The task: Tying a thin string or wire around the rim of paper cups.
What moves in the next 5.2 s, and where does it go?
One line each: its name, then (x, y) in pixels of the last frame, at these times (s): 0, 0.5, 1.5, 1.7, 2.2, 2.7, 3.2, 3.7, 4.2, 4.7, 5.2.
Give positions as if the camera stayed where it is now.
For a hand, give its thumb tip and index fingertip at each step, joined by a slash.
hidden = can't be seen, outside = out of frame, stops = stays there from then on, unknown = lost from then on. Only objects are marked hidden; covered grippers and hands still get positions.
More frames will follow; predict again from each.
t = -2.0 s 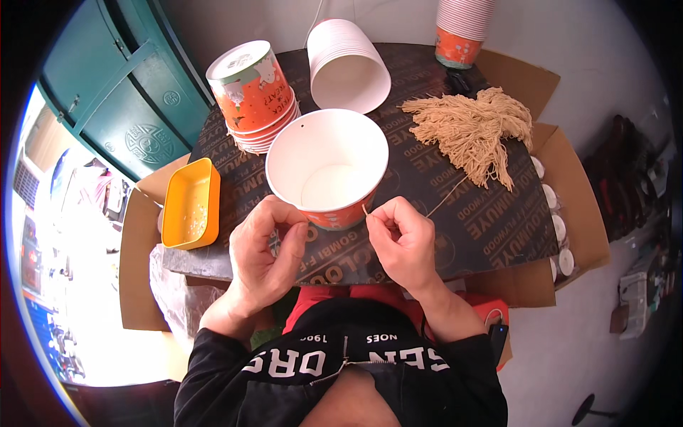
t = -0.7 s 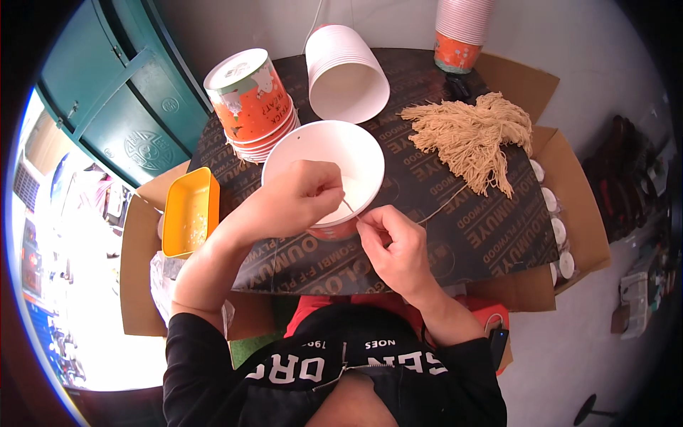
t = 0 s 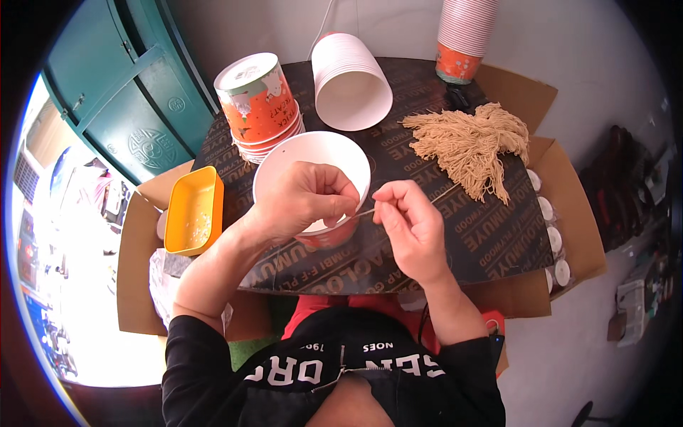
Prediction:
thin beige string: (371, 211) (365, 190) (362, 196) (358, 189) (349, 197) (349, 192) (340, 197) (344, 194) (351, 189) (348, 197) (342, 213)
left hand: (354, 204)/(352, 207) (358, 208)/(354, 210) (349, 214)/(345, 205) (345, 207)/(347, 196) (337, 195)/(343, 174) (341, 196)/(335, 189) (331, 199)/(325, 195) (318, 181)/(315, 187) (319, 181)/(317, 186) (320, 189)/(317, 187) (325, 206)/(323, 208)
right hand: (380, 206)/(377, 200) (386, 200)/(374, 192) (371, 200)/(369, 196) (369, 194)/(364, 184) (363, 196)/(352, 184) (357, 190)/(347, 184) (346, 199)/(346, 196) (346, 220)/(346, 221) (342, 218)/(347, 209) (350, 220)/(354, 215) (348, 211)/(349, 215)

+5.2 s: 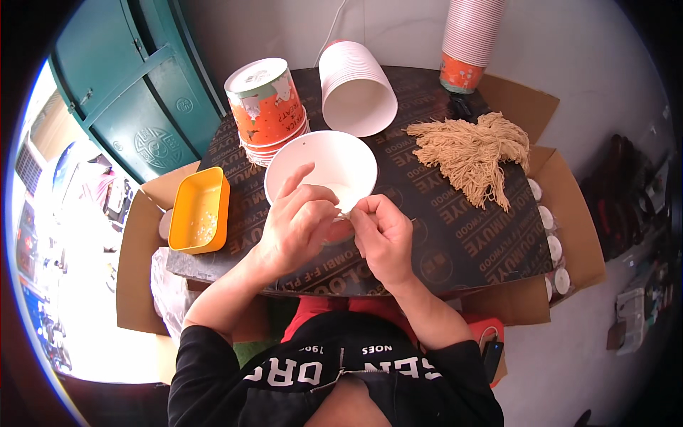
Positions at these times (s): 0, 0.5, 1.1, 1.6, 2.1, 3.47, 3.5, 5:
orange and white paper cup: (321, 177) (321, 176) (323, 175) (326, 175) (320, 175) (311, 187) (311, 187) (312, 196)
thin beige string: (347, 215) (353, 217) (358, 215) (363, 221) (352, 216) (368, 182) (367, 181) (362, 178)
left hand: (331, 208)/(329, 209) (345, 221)/(341, 212) (336, 208)/(337, 205) (334, 202)/(332, 202) (333, 196)/(328, 193) (367, 268)/(369, 246) (370, 270)/(370, 253) (302, 243)/(299, 231)
right hand: (353, 213)/(353, 217) (358, 208)/(349, 215) (368, 222)/(368, 216) (397, 227)/(394, 235) (369, 227)/(370, 235) (431, 196)/(415, 199) (431, 197)/(415, 200) (360, 237)/(363, 243)

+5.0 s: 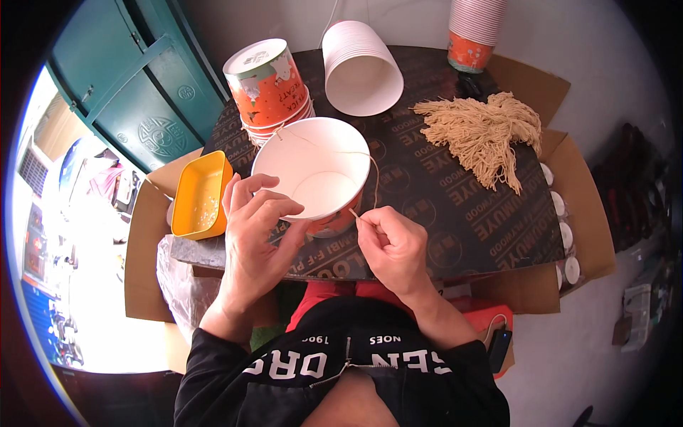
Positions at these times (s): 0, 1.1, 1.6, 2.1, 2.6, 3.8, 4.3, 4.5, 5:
orange and white paper cup: (312, 175) (310, 166) (311, 165) (321, 162) (321, 167) stops
thin beige string: (365, 156) (364, 156) (364, 156) (315, 147) stops
left hand: (302, 225)/(298, 213) (334, 202)/(327, 204) (344, 205)/(340, 214) (360, 202)/(357, 204) (352, 195)/(350, 199) (352, 212)/(347, 201) (349, 200)/(342, 196) stops
right hand: (363, 219)/(366, 225) (353, 215)/(358, 212) (355, 215)/(357, 210) (361, 175)/(352, 161) (370, 196)/(368, 183) (373, 198)/(368, 189) (366, 203)/(359, 193) (366, 204)/(360, 194) (375, 210)/(373, 206)

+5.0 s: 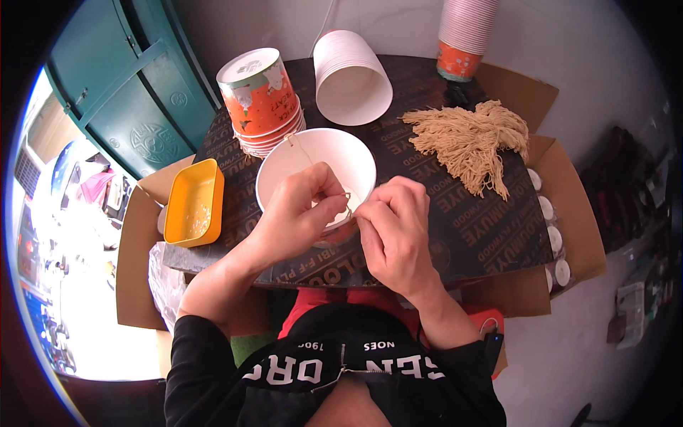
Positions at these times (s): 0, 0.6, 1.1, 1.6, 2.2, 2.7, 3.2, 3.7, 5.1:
orange and white paper cup: (317, 178) (326, 180) (325, 174) (322, 177) (317, 177) (319, 176) (326, 180) (340, 181) (235, 61)
thin beige string: (308, 159) (332, 176) (329, 161) (337, 177) (337, 176) (340, 174) (362, 172) (378, 163) hidden
left hand: (340, 204)/(334, 202) (327, 192)/(323, 194) (333, 209)/(329, 204) (324, 235)/(331, 231) (335, 219)/(336, 212) (343, 232)/(338, 223) (330, 236)/(329, 238) (318, 237)/(324, 237) (288, 64)/(283, 66)
right hand: (365, 217)/(363, 214) (367, 235)/(362, 233) (356, 219)/(356, 214) (352, 217)/(353, 214) (349, 228)/(349, 224) (352, 222)/(352, 223) (365, 218)/(376, 217) (382, 208)/(392, 216) (443, 223)/(433, 226)

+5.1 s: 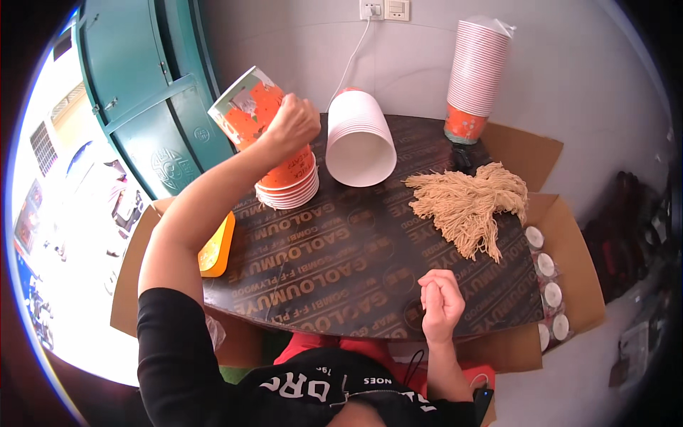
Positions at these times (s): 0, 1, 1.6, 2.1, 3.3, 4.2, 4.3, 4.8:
orange and white paper cup: (254, 112) (275, 142) stops
orange and white paper cup: (361, 158) (361, 158) (358, 161) (356, 187) (339, 249) (360, 248) (358, 246) (340, 242)
left hand: (302, 121)/(297, 122) (336, 188)/(326, 166) (335, 185)/(328, 167) (318, 193)/(316, 171) (338, 277)/(339, 265) (334, 279)/(330, 276) (331, 279)/(325, 276) (202, 227)/(199, 226)
right hand: (431, 283)/(421, 285) (399, 167)/(405, 157) (394, 166)/(396, 160) (393, 212)/(396, 210) (361, 279)/(367, 258) (344, 291)/(345, 282) (345, 290)/(345, 280) (352, 283)/(341, 272)

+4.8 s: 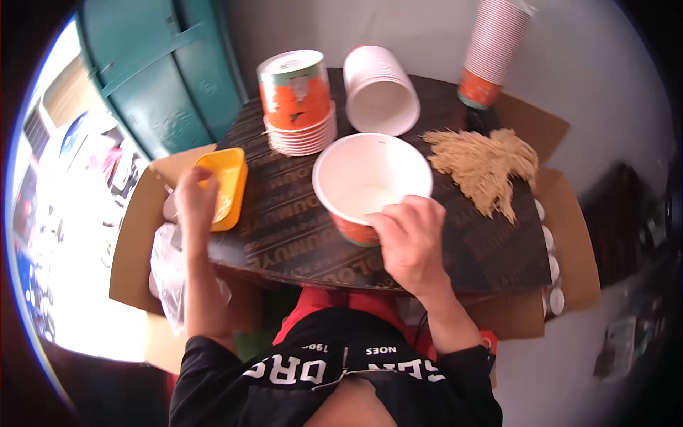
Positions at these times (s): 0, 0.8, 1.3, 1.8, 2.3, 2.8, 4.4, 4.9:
left hand: (213, 177)/(210, 176) (200, 162)/(198, 168) (234, 170)/(233, 173) (238, 169)/(237, 174) (255, 173)/(254, 180) (265, 172)/(266, 181) (273, 183)/(274, 191) (308, 206)/(319, 186)
right hand: (383, 230)/(375, 217) (518, 200)/(518, 200) (512, 192)/(510, 191) (542, 229)/(539, 237) (498, 195)/(505, 201) (506, 194)/(504, 197) (495, 187)/(497, 183) (457, 213)/(457, 214)

